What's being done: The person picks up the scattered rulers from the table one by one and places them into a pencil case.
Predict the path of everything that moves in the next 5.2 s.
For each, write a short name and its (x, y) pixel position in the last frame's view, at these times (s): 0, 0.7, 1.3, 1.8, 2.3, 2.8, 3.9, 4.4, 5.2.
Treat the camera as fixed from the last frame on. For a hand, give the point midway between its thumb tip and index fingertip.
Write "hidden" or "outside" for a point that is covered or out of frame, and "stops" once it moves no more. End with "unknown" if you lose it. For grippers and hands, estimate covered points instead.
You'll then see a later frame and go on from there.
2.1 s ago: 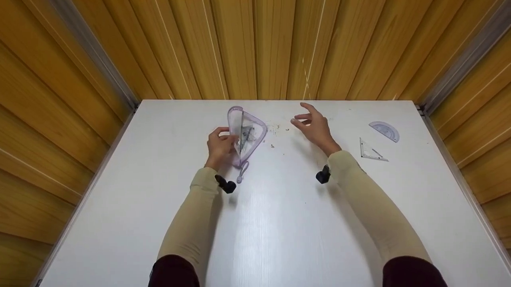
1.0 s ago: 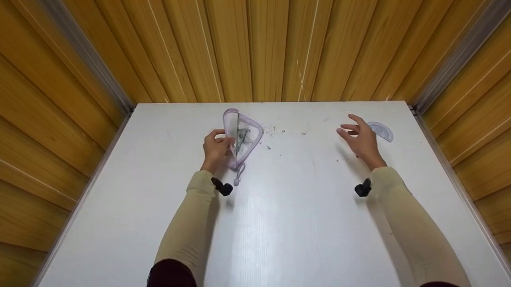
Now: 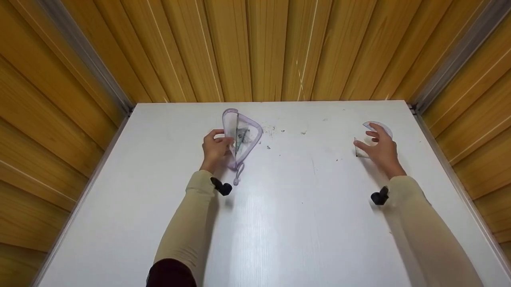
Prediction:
clear triangular set square: (361, 149) (363, 150) (363, 149) (364, 148) (363, 147) (365, 146) (369, 140) (368, 130) (365, 120)
right hand: (366, 134) (367, 146) (368, 150) (368, 149) (371, 148) (373, 145) (379, 135) (379, 127) (374, 115)

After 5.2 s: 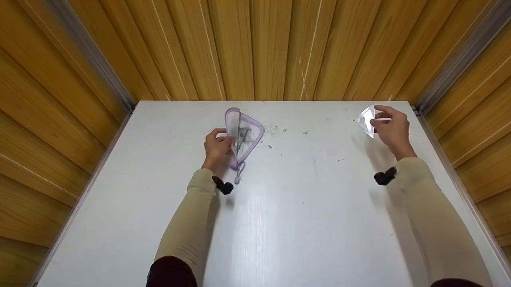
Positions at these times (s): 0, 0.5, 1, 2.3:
clear triangular set square: (368, 121) (361, 117) (353, 114) (328, 107)
right hand: (377, 116) (373, 112) (364, 110) (338, 103)

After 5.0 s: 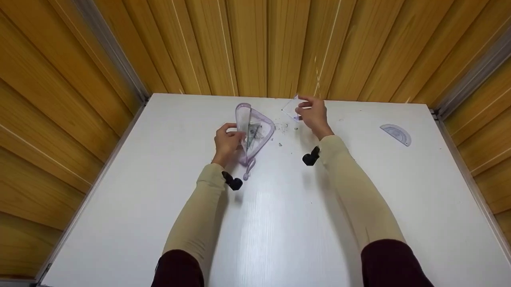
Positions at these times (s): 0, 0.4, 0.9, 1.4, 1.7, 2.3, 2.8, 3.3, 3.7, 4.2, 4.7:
clear triangular set square: (291, 108) (285, 111) (273, 115) (262, 124) (257, 127) (253, 130) (252, 132) (252, 132) (253, 131) (254, 131) hidden
right hand: (302, 105) (295, 107) (283, 113) (273, 120) (268, 122) (262, 127) (261, 129) (261, 130) (262, 129) (264, 128) (265, 126)

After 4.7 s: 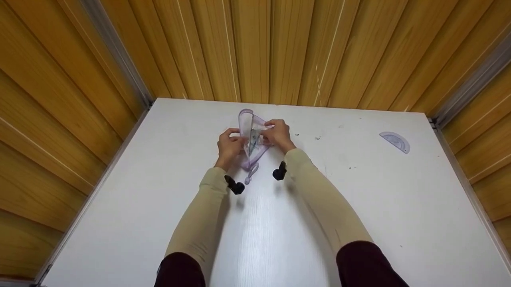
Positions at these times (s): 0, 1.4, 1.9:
right hand: (267, 131) (307, 106) (334, 101)

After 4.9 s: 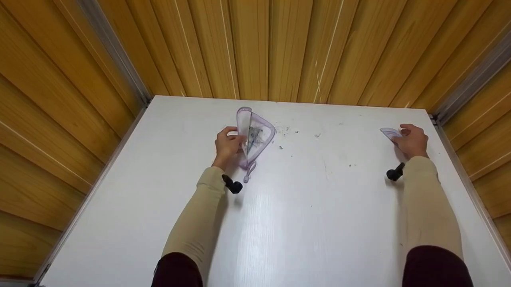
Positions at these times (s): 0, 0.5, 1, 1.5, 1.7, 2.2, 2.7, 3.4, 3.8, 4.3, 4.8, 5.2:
translucent purple protractor: (393, 136) (393, 136) (393, 137) (394, 140) (393, 139) (392, 139) (390, 137) (388, 132) (387, 131) (383, 130) (377, 128) (370, 127)
right hand: (402, 134) (402, 135) (402, 135) (406, 136) (405, 135) (404, 136) (402, 133) (402, 126) (401, 124) (397, 124) (391, 123) (384, 121)

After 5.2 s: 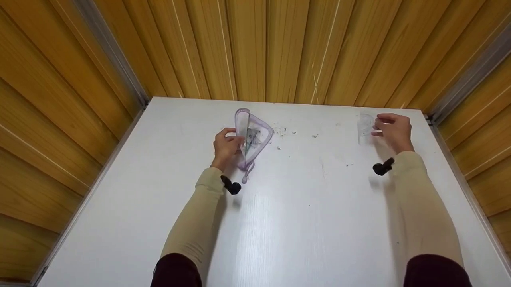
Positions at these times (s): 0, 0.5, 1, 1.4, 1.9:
translucent purple protractor: (366, 128) (351, 122) (331, 119) (316, 120) (297, 124)
right hand: (380, 121) (364, 116) (342, 114) (328, 115) (307, 119)

